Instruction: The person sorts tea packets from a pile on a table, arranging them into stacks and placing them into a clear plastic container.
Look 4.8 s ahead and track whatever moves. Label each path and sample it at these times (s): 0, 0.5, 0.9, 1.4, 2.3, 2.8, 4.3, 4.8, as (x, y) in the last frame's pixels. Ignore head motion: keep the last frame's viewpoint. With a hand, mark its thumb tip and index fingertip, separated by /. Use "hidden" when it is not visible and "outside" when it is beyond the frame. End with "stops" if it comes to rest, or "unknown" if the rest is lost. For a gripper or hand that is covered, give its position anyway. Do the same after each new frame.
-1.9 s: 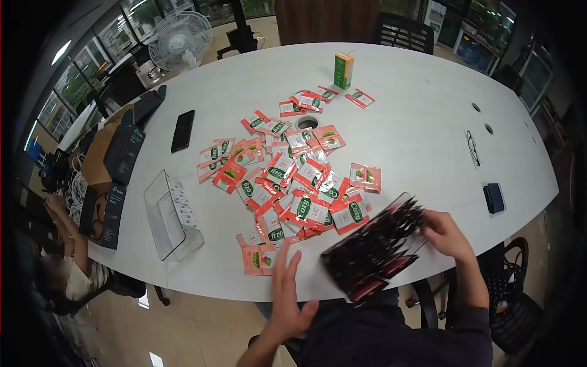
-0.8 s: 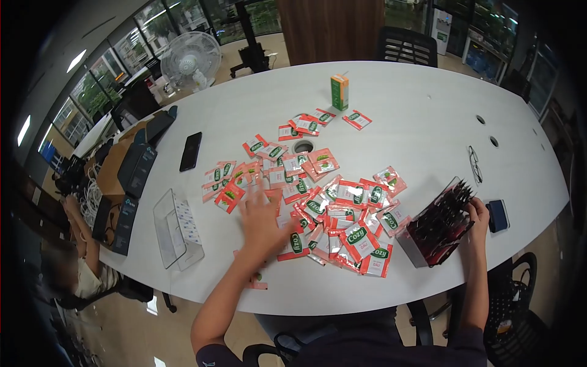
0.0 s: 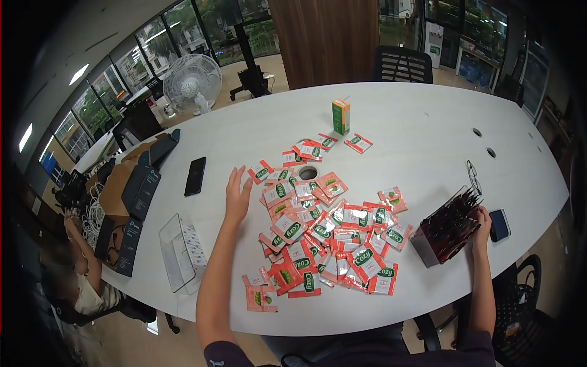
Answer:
pile of red Cozy tea packets: (326, 229) (335, 236) (338, 238) (345, 235) (337, 242) (332, 235) (332, 228) (329, 230)
left hand: (250, 180)/(244, 166) (312, 183)/(320, 180) (329, 162)/(329, 149) (361, 152)/(363, 138) (282, 304)/(259, 256) (308, 297)/(285, 241) (311, 275)/(294, 232) (210, 261)/(168, 251)
right hand: (478, 211)/(472, 210) (477, 212)/(472, 212) (477, 213)/(472, 213) (477, 212)/(472, 212) (484, 231)/(493, 221) (363, 289)/(366, 243) (359, 219)/(356, 197) (361, 221)/(358, 202)

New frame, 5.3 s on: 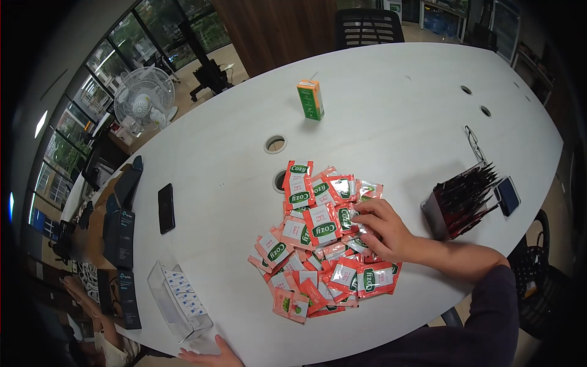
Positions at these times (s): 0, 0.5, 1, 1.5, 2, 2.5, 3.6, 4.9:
clear plastic container: (180, 303) (184, 300) (197, 275) (211, 260) (209, 248) stops
left hand: (209, 338)/(184, 346) (222, 330)/(195, 328) (218, 322)/(203, 316) (257, 296)/(243, 276) outside outside outside outside

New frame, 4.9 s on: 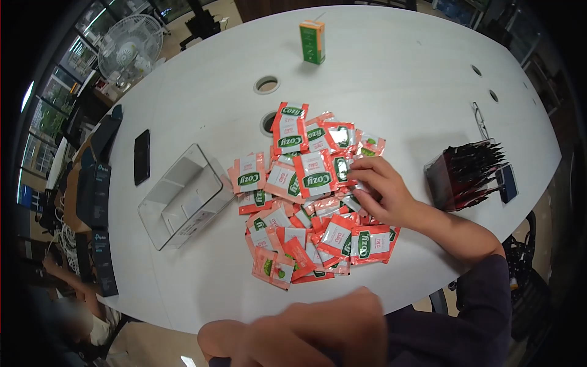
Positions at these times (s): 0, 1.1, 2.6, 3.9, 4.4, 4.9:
stack of red Cozy tea packets: hidden hidden (244, 194) (255, 217) (261, 223) (281, 238)
left hand: outside (276, 217)/(275, 206) (250, 211)/(254, 180) (229, 204)/(269, 205) (234, 206)/(278, 197) (276, 220)/(290, 202)
right hand: (357, 193)/(353, 178) (356, 194)/(351, 170) (320, 178)/(308, 166) (329, 185)/(316, 170) (289, 234)/(266, 220) (286, 259)/(253, 212)

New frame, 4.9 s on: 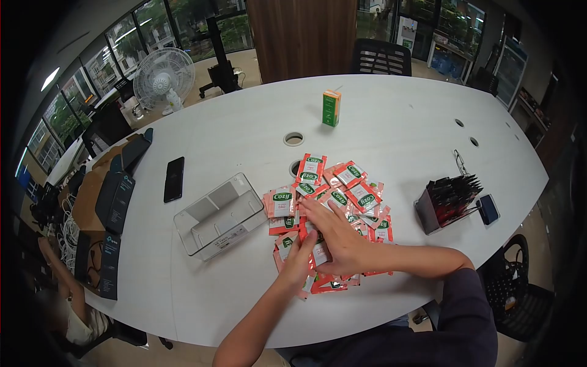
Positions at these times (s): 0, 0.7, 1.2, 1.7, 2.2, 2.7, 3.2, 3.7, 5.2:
stack of red Cozy tea packets: (312, 243) (302, 235) (305, 236) (298, 237) (300, 234) (273, 235) (258, 228) (268, 239) (268, 220)
left hand: (310, 229)/(315, 223) (305, 236)/(314, 221) (290, 220)/(317, 219) (301, 237)/(313, 221) (278, 216)/(307, 214) (270, 230)/(285, 216) (259, 211)/(266, 206) (257, 212)/(281, 205) (292, 224)/(271, 201)
right hand: (313, 262)/(304, 211) (329, 223)/(329, 174) (343, 212)/(334, 209) (339, 190)/(337, 174) (332, 227)/(302, 224) (315, 182)/(295, 170) (293, 205)/(278, 186) (286, 265)/(253, 208) (292, 207)/(285, 196)

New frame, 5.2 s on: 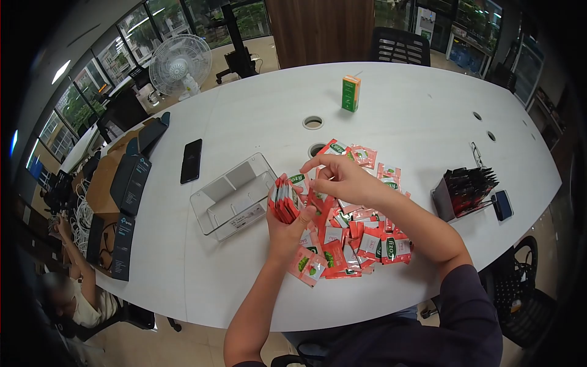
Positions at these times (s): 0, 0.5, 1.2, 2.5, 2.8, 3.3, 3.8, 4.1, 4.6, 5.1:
stack of red Cozy tea packets: (286, 200) (297, 204) (282, 200) (275, 208) (283, 202) (279, 201) (278, 203) (283, 204) (298, 212) (300, 214)
left hand: (311, 205)/(290, 181) (300, 206)/(306, 194) (257, 194)/(290, 185) (277, 217)/(291, 188) (278, 204)/(292, 185) (259, 200)/(287, 179) (268, 202)/(286, 182) (263, 208)/(291, 178) (292, 211)/(305, 189) (300, 213)/(303, 188)
right hand: (311, 187)/(305, 176) (317, 149)/(316, 142) (301, 217)/(285, 204) (302, 187)/(308, 204) (293, 215)/(315, 239) (323, 276)/(318, 256) (315, 237)/(316, 230) (298, 210)/(310, 196) (309, 243)/(285, 175) (315, 234)/(277, 187)

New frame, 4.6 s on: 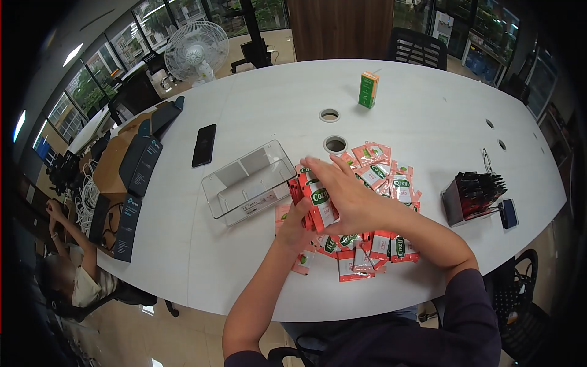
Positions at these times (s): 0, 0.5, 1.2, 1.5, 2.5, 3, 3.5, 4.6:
stack of red Cozy tea packets: (314, 200) (314, 203) (317, 196) (324, 195) (313, 177) (222, 188) (217, 192) (218, 187)
left hand: (308, 198)/(321, 178) (316, 201)/(318, 177) (328, 214)/(309, 166) (327, 214)/(314, 169) (313, 200)/(263, 150) (223, 204)/(204, 165) (231, 199)/(200, 178) (214, 195)/(203, 172)
right hand: (322, 232)/(305, 161) (327, 224)/(295, 173) (332, 208)/(300, 177) (331, 215)/(327, 140) (321, 198)/(311, 163) (232, 195)/(219, 178) (229, 196)/(202, 171) (223, 196)/(203, 163)

